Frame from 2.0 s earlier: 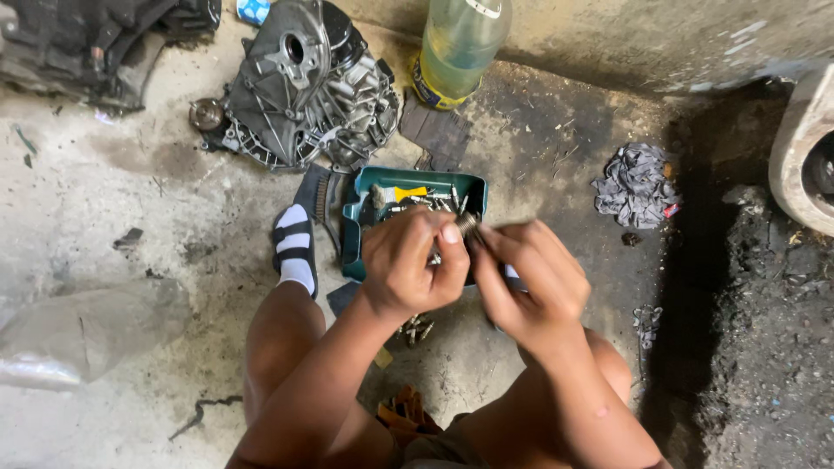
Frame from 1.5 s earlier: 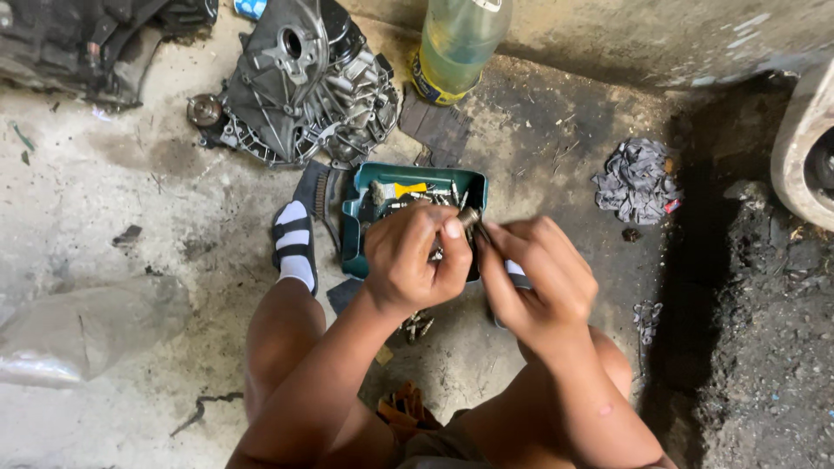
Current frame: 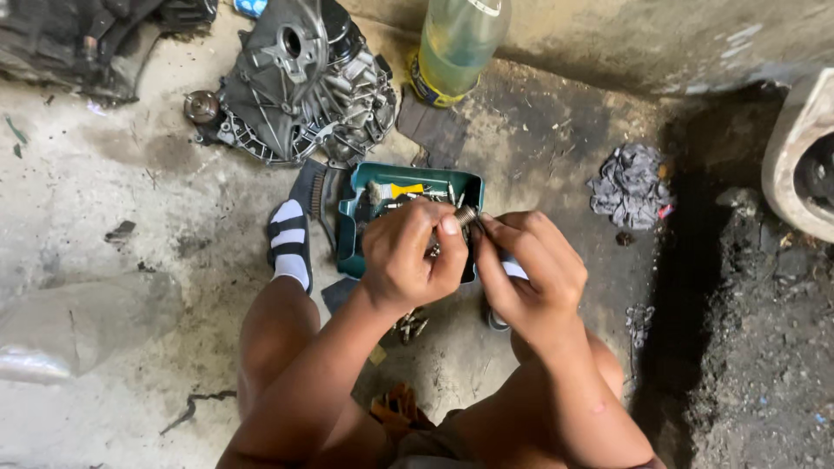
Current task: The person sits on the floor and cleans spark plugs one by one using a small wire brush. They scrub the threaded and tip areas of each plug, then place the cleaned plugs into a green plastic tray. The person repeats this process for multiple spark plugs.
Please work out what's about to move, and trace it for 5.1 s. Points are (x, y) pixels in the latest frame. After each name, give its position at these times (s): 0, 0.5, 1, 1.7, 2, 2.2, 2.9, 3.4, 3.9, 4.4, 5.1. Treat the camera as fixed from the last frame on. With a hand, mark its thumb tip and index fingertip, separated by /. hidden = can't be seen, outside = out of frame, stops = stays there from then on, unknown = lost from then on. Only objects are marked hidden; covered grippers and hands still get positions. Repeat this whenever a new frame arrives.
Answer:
spark plug with white ceramic insulator: (456, 221) (446, 203) (436, 192) (451, 201) (445, 208) (447, 208) (454, 209) (447, 211) (443, 211) (445, 217) (435, 213)
left hand: (451, 214)/(448, 217) (438, 193)/(440, 200) (434, 187)/(434, 178) (462, 199)/(466, 193) (453, 198)/(453, 194) (454, 195)/(442, 202) (459, 202)/(463, 183) (453, 205)/(450, 196) (443, 204)/(445, 204) (449, 208)/(438, 206) (445, 209)/(436, 209)
right hand: (482, 236)/(490, 228) (477, 219)/(487, 217) (472, 218)/(482, 221) (477, 215)/(489, 219) (470, 218)/(482, 219) (478, 219)/(492, 223) (483, 222)/(494, 216) (473, 227)/(482, 222) (468, 227)/(478, 221) (475, 224)/(483, 217) (468, 228)/(477, 223)

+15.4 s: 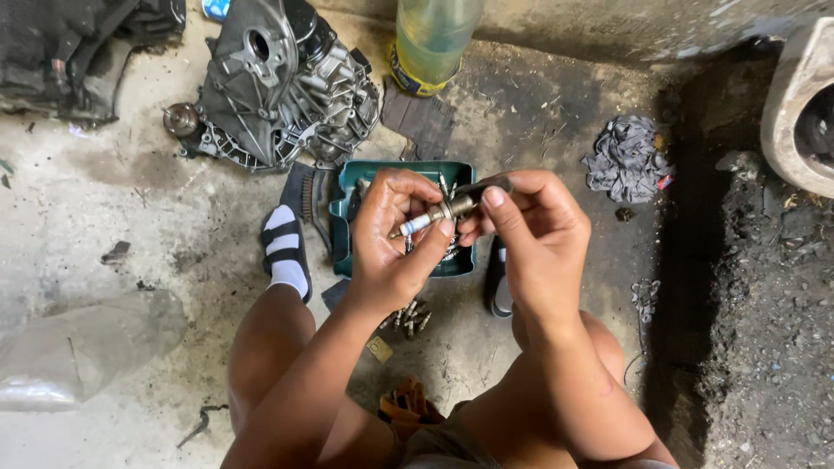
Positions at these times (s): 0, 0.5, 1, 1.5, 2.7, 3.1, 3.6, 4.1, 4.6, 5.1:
spark plug with white ceramic insulator: (433, 216) (454, 219) (441, 200) (443, 199) (446, 204) (449, 204) (451, 214) (450, 217) (447, 217) (435, 207)
small folded piece of dark sandpaper: (485, 188) (487, 192) (514, 197) (461, 208) (479, 223) (466, 213) (483, 222) (486, 223) (491, 226) (467, 204)
left hand: (447, 221)/(431, 197) (439, 207)/(446, 220) (423, 180)/(431, 226) (427, 190)/(440, 225) (434, 193)/(439, 225) (437, 196)/(445, 225) (449, 200)/(458, 220) (452, 200)/(452, 229) (449, 200)/(444, 233) (417, 198)/(428, 220)
right hand: (492, 194)/(493, 190) (494, 205)/(497, 193) (513, 197)/(521, 192) (461, 217)/(469, 210) (478, 220)/(490, 219) (466, 224)/(475, 218) (477, 224)/(487, 218) (481, 221)/(494, 218) (490, 220)/(511, 232) (466, 209)/(474, 206)

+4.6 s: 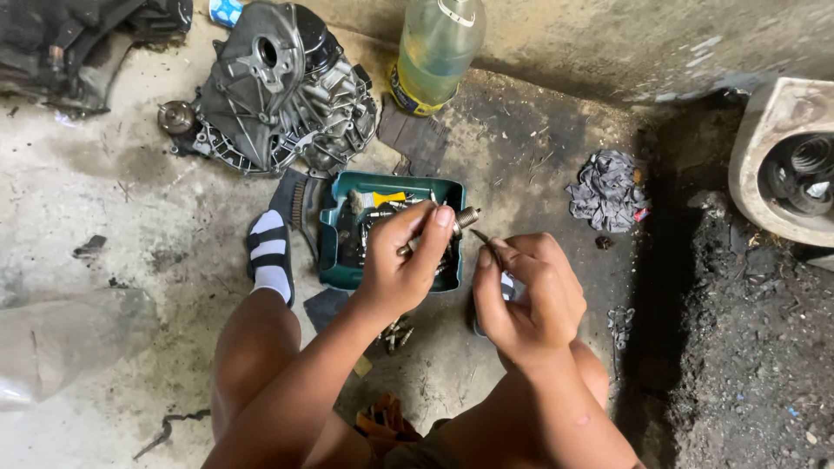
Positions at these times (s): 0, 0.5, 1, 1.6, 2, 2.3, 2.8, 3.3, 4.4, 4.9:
spark plug with white ceramic insulator: (442, 231) (429, 221) (413, 204) (415, 213) (423, 215) hidden hidden hidden hidden hidden
small folded piece of dark sandpaper: (485, 241) (461, 220) (471, 199) (446, 204) (453, 202) (453, 193) (576, 200) (579, 213) (565, 212) (565, 212)
left hand: (445, 214)/(437, 246) (413, 211)/(422, 233) (412, 213)/(412, 187) (419, 215)/(416, 205) (423, 212)/(424, 210) (422, 205)/(424, 202) (419, 260)/(408, 261) (388, 260)/(393, 260) (399, 245)/(413, 232) (403, 242)/(414, 229)
right hand: (484, 235)/(504, 247) (460, 224)/(468, 222) (474, 202)/(475, 201) (461, 213)/(451, 199) (469, 207)/(463, 202) (466, 203)/(464, 199) (589, 190)/(586, 218) (598, 206)/(586, 238) (586, 202)/(569, 229) (585, 200)/(573, 232)

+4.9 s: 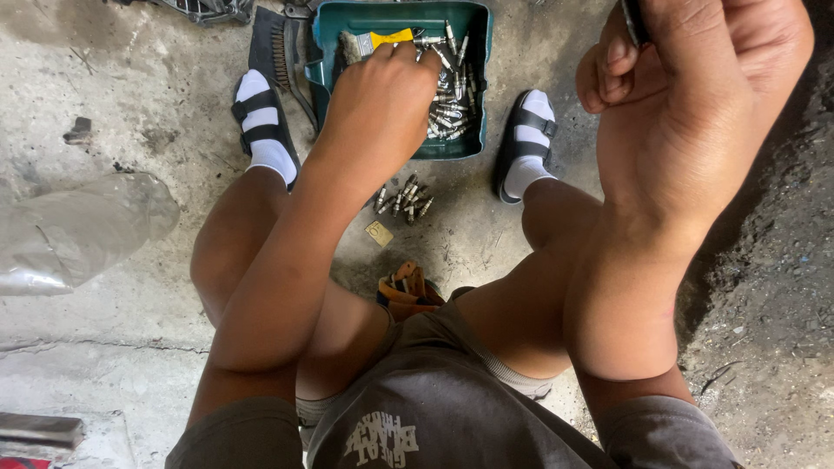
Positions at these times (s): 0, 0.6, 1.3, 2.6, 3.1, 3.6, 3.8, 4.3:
small folded piece of dark sandpaper: (633, 21) hidden hidden hidden hidden hidden (486, 176) (532, 143)
spark plug with dirty metal tip: hidden hidden hidden hidden (381, 196) (396, 216) (402, 230) (445, 186)
left hand: (403, 96)/(416, 76) (404, 96)/(399, 93) (395, 101)/(359, 65) (400, 183)/(383, 159) (408, 186)/(386, 174) (398, 184)/(418, 178) (408, 202)/(433, 180) (439, 162)/(470, 147)
right hand: outside/(640, 57) (690, 5)/(667, 56) (745, 101)/(736, 129) (693, 88)/(721, 89) (684, 83)/(727, 73) (513, 44)/(506, 65) (469, 112)/(472, 133) (545, 113)/(533, 108)

